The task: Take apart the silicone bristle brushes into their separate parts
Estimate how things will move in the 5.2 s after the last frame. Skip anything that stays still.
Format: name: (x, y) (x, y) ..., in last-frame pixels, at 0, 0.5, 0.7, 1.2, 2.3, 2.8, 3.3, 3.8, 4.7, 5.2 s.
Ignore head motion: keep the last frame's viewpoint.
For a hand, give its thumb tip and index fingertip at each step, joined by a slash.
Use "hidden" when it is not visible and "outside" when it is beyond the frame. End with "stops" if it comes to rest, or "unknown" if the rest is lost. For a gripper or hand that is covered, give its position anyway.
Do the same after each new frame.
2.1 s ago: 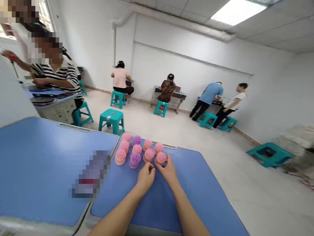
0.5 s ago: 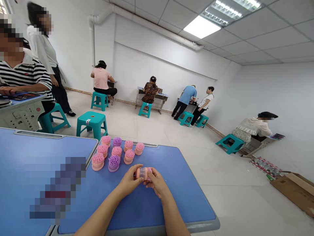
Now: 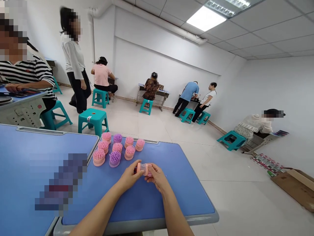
pink bristle brush head: (149, 170) (146, 171) (146, 170) (144, 170) (145, 173) (145, 175) (146, 175) (146, 175) (166, 158) (177, 149)
peach brush cap: (139, 168) (137, 167) (136, 167) (134, 167) (136, 170) (136, 170) (137, 169) (135, 169) (134, 164) (138, 167)
left hand: (142, 170)/(142, 162) (140, 165)/(141, 165) (140, 164)/(138, 168) (139, 165)/(137, 170) (140, 168)/(138, 171) (141, 168)/(138, 172) (141, 169)/(138, 171) (139, 166)/(138, 170) (138, 160)/(138, 165) (144, 164)/(142, 164)
right hand: (148, 164)/(145, 167) (145, 175)/(145, 167) (145, 173)/(144, 161) (144, 176)/(145, 163) unknown

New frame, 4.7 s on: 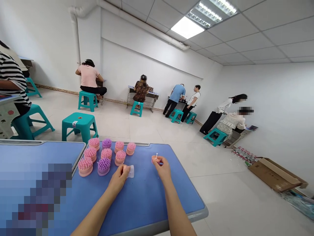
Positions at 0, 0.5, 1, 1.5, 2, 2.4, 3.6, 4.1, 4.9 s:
pink bristle brush head: (158, 160) (168, 150) stops
clear plastic brush body: (130, 171) (135, 172) (137, 173) (140, 173) (139, 173) (140, 172) (159, 149) (156, 149) (160, 149)
peach brush cap: (125, 170) (130, 172) (132, 172) (135, 173) (135, 172) stops
left hand: (129, 166)/(129, 171) (135, 170)/(134, 169) (138, 175)/(135, 167) (139, 179)/(138, 168) (138, 173)/(138, 170) (136, 169)/(136, 170) (134, 166)/(135, 167) stops
right hand: (154, 160)/(155, 158) (165, 150)/(167, 150) (149, 160)/(148, 160) (141, 168)/(137, 170) (138, 176)/(137, 165) (139, 179)/(136, 166) (157, 148)/(159, 147) (151, 158)/(154, 151) (161, 150)/(159, 146)

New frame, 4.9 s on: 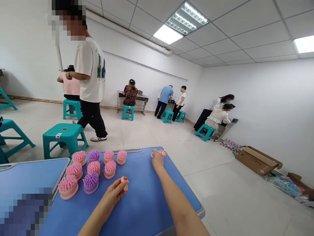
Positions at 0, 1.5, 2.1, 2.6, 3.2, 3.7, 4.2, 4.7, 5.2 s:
peach brush cap: (125, 184) (147, 157) stops
pink bristle brush head: (122, 155) (122, 155) (121, 158) (122, 159) (130, 183) (130, 183) (129, 186) (128, 194) (128, 194)
clear plastic brush body: hidden hidden hidden hidden (125, 185) (124, 184) (124, 186) (126, 192) (124, 193)
peach brush cap: hidden hidden hidden hidden (120, 186) (119, 186) (119, 187) (121, 193) (118, 192)
left hand: (125, 179)/(127, 177) (128, 184)/(128, 180) (126, 184)/(126, 190) (126, 185)/(125, 191) (127, 191)/(120, 176) (126, 189)/(122, 177) (126, 191)/(122, 177) (128, 197)/(124, 188) (121, 187)/(121, 191)
right hand: (153, 155)/(152, 151) (145, 159)/(147, 155) (123, 161)/(124, 152) (120, 162)/(122, 152) (126, 185)/(130, 173) (135, 174)/(132, 174) (130, 183)/(128, 181) (129, 189)/(129, 186) (125, 198)/(127, 186)

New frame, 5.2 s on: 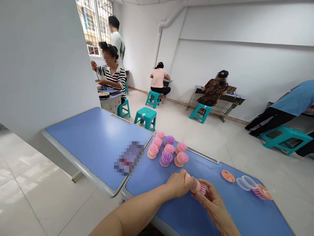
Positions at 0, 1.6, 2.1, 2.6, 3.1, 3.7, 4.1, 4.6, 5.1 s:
pink bristle brush head: (201, 189) (205, 184) (204, 187) (203, 185) (214, 184) (278, 205) (279, 206) (281, 207) (281, 207)
clear plastic brush body: (194, 184) (206, 183) (204, 185) (207, 182) (200, 179) (206, 182) (212, 184) (213, 189) (217, 193)
peach brush cap: (187, 178) hidden hidden hidden hidden hidden (194, 176) (198, 183) (197, 182)
left hand: (192, 177)/(188, 180) (192, 171)/(190, 176) (197, 174)/(190, 180) (196, 170)/(191, 176) (192, 166)/(186, 176) (198, 171)/(191, 178) (206, 183)/(197, 178) (204, 194)/(201, 180) (204, 196)/(202, 179)
right hand: (197, 190)/(197, 180) (196, 195)/(197, 172) (194, 193)/(196, 173) (191, 188)/(197, 169) (203, 184)/(210, 174) (269, 197)/(282, 201) (276, 201)/(273, 198) (206, 189)/(201, 180) (207, 201)/(205, 181)

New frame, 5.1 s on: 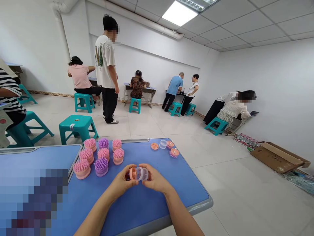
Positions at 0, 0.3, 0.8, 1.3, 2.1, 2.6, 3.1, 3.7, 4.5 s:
clear plastic brush body: (142, 174) (143, 174) (145, 171) (159, 157) (164, 156) stops
peach brush cap: (133, 174) (134, 174) (134, 174) (135, 173) (135, 174) (134, 175) (135, 175) (135, 172) (154, 156)
left hand: (139, 182)/(137, 168) (140, 182)/(137, 168) (140, 182)/(137, 168) (141, 179)/(137, 167) (140, 180)/(137, 168) (141, 182)/(137, 168) (139, 182)/(138, 167) (139, 177)/(136, 166) (135, 176)/(133, 162)
right hand: (143, 184)/(138, 167) (142, 180)/(140, 168) (142, 180)/(140, 166) (156, 161)/(158, 154) (161, 158)/(165, 154) (164, 156)/(167, 151) (164, 157)/(167, 151) (140, 173)/(135, 172) (156, 155)/(156, 157)

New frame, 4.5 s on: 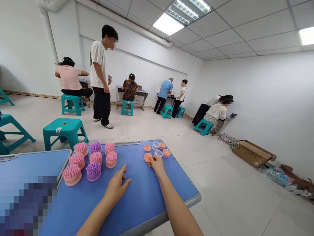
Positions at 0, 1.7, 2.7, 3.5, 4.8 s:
purple silicone bristle brush: (94, 172) (91, 174) (103, 195) (117, 177) (118, 183)
left hand: (129, 178)/(127, 165) (113, 193)/(119, 188) (99, 210)/(90, 186) (112, 185)/(114, 170) (118, 184)/(115, 175)
right hand: (149, 157)/(149, 158) (89, 179)/(97, 159) (99, 197)/(104, 180) (121, 172)/(118, 169) (119, 175)/(115, 176)

